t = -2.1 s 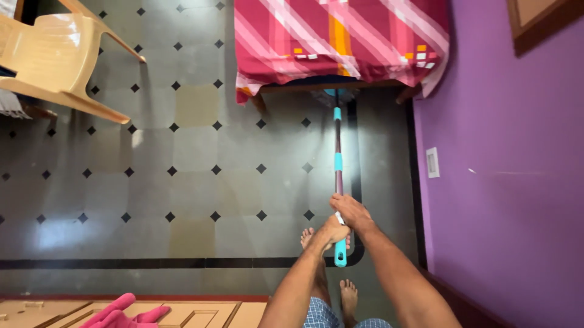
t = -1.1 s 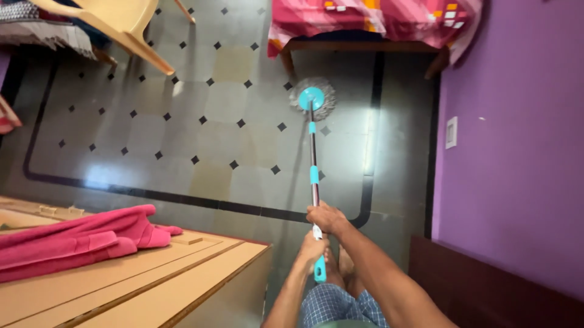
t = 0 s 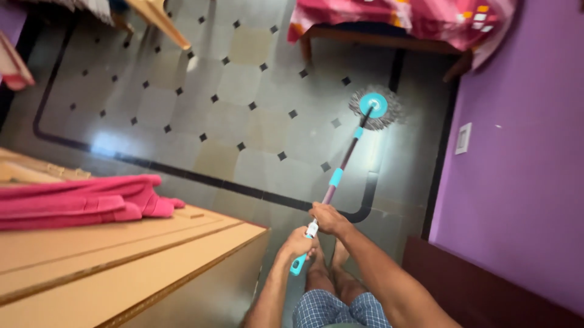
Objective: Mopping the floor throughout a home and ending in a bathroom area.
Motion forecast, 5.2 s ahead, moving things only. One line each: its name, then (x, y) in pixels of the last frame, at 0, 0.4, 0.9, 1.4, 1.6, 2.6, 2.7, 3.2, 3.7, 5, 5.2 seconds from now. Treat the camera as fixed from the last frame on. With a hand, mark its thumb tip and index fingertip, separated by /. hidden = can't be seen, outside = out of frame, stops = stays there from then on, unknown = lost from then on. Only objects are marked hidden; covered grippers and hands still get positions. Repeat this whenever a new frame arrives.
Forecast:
turquoise spin mop with grey head: (359, 134) (302, 123) (307, 106) (276, 149) (243, 164) (251, 94) (251, 80) (231, 12) (235, 1) outside outside
left hand: (316, 243)/(315, 243) (305, 240)/(300, 236) (328, 211)/(329, 209) (293, 253)/(290, 251) (290, 260)/(286, 259) (316, 178)/(317, 172) (312, 162)/(312, 155) (267, 95)/(269, 95) (270, 87)/(270, 88) (276, 47)/(275, 50) (260, 42)/(258, 48)
right hand: (311, 221)/(316, 219) (296, 220)/(292, 215) (321, 193)/(312, 186) (285, 238)/(283, 234) (280, 248)/(276, 245) (298, 170)/(296, 170) (294, 156)/(292, 156) (254, 88)/(251, 84) (263, 80)/(254, 76) (275, 50)/(261, 45) (263, 52)/(251, 45)

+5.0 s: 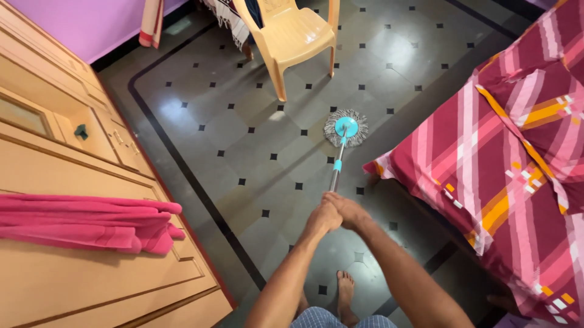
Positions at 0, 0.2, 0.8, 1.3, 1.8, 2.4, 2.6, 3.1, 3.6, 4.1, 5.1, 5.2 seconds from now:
turquoise spin mop with grey head: (343, 142) (335, 153) (340, 137) (335, 152) (342, 137) (313, 156) (286, 162) (213, 183) (235, 159) (317, 135) (302, 184) (286, 194)
left hand: (333, 215)/(331, 213) (317, 222)/(313, 219) (331, 209)/(323, 196) (331, 208)/(329, 205) (332, 218)/(332, 217) (298, 237)/(295, 242) (275, 252)/(272, 258) (253, 268)/(254, 273) (290, 234)/(293, 232) (337, 230)/(340, 228) (279, 279)/(278, 284) (269, 294)/(268, 299)
right hand: (331, 214)/(323, 201) (317, 222)/(311, 209) (325, 208)/(319, 196) (321, 206)/(321, 195) (329, 217)/(319, 199) (293, 234)/(290, 230) (270, 248)/(266, 244) (247, 264)/(239, 265) (281, 228)/(273, 229) (333, 224)/(322, 215) (283, 263)/(277, 261) (269, 279)/(266, 276)

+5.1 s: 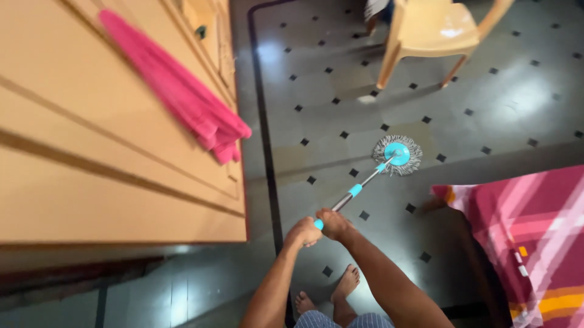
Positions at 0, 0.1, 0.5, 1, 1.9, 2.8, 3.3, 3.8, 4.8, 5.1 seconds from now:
turquoise spin mop with grey head: (381, 168) (362, 168) (303, 177) (309, 155) (321, 133) (328, 112) (321, 137) (330, 102) (325, 124) (332, 107)
left hand: (316, 235)/(314, 239) (302, 242)/(299, 246) (269, 272)/(271, 276) (294, 239)/(288, 236) (315, 212)/(311, 209) (326, 189)/(314, 175) (323, 204)/(310, 202) (346, 182)/(325, 170) (345, 183)/(325, 181) (347, 169)/(332, 172)
right hand: (323, 225)/(319, 221) (306, 231)/(304, 227) (274, 260)/(270, 256) (291, 234)/(285, 231) (307, 207)/(304, 202) (323, 184)/(315, 174) (302, 196)/(311, 195) (333, 178)/(330, 169) (318, 187)/(319, 177) (335, 180)/(329, 170)

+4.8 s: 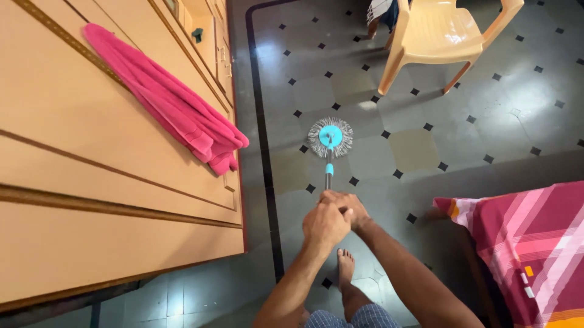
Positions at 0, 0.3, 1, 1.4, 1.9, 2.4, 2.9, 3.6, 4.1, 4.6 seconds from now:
turquoise spin mop with grey head: (330, 149) (336, 126) (323, 156) (330, 131) (315, 173) (310, 179) (351, 166) (359, 277) outside outside
left hand: (351, 213)/(330, 208) (352, 192)/(336, 194) (329, 221)/(312, 219) (330, 228)/(317, 207) (290, 262)/(285, 251) (280, 279)/(281, 271) (310, 263)/(311, 259) outside outside outside
right hand: (323, 214)/(323, 203) (339, 202)/(333, 190) (304, 221)/(311, 214) (332, 218)/(319, 205) (296, 236)/(291, 223) (278, 266)/(272, 263) (309, 249)/(307, 245) (262, 324)/(263, 319) outside outside

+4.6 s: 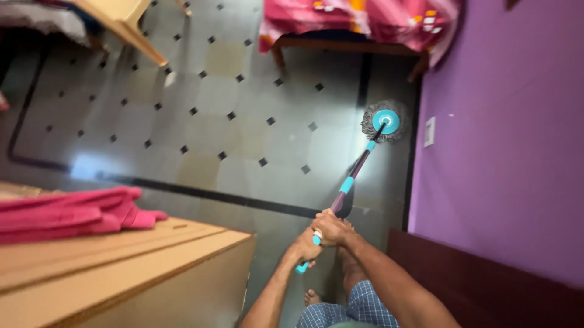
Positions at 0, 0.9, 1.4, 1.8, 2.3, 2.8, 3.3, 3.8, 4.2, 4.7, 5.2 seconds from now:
turquoise spin mop with grey head: (370, 147) (291, 181) (376, 208) (334, 203) (253, 182) (269, 156) (353, 173) (325, 243) (251, 240) (259, 207) (339, 199)
left hand: (319, 246)/(323, 241) (303, 309)/(308, 303) (328, 314)/(329, 316) (286, 320)/(285, 313) (282, 313)/(275, 306) (315, 273)/(314, 268) (330, 296)/(333, 294) outside outside outside outside/(326, 325)
right hand: (319, 239)/(317, 236) (300, 294)/(295, 291) (326, 297)/(325, 295) (285, 306)/(287, 304) (274, 300)/(274, 298) (302, 258)/(301, 258) (325, 278)/(323, 276) outside outside (297, 315)/(299, 314) (319, 307)/(318, 307)

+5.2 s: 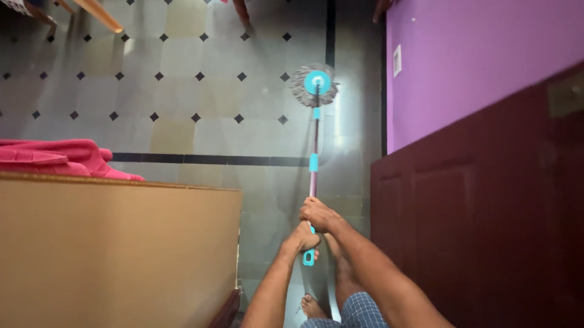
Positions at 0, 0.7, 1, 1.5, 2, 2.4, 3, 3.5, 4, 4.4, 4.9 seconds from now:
turquoise spin mop with grey head: (317, 114) (301, 183) (264, 167) (283, 106) (308, 138) (308, 140) (290, 128) (239, 203) (310, 208) (322, 219) (323, 188)
left hand: (316, 240)/(319, 235) outside/(258, 316) (278, 313)/(274, 302) (320, 221)/(318, 216) (315, 267)/(305, 259) (317, 265)/(317, 265) (326, 238)/(323, 239) (323, 305)/(333, 299) outside outside (339, 311)/(341, 306)
right hand: (311, 223)/(309, 224) (259, 304)/(261, 305) (274, 293)/(272, 293) (305, 209)/(305, 210) (307, 259)/(302, 254) (300, 239)/(302, 235) (305, 200)/(313, 181) (294, 268)/(288, 244) (340, 296)/(336, 269) (318, 311)/(328, 289) (318, 281)/(328, 256)

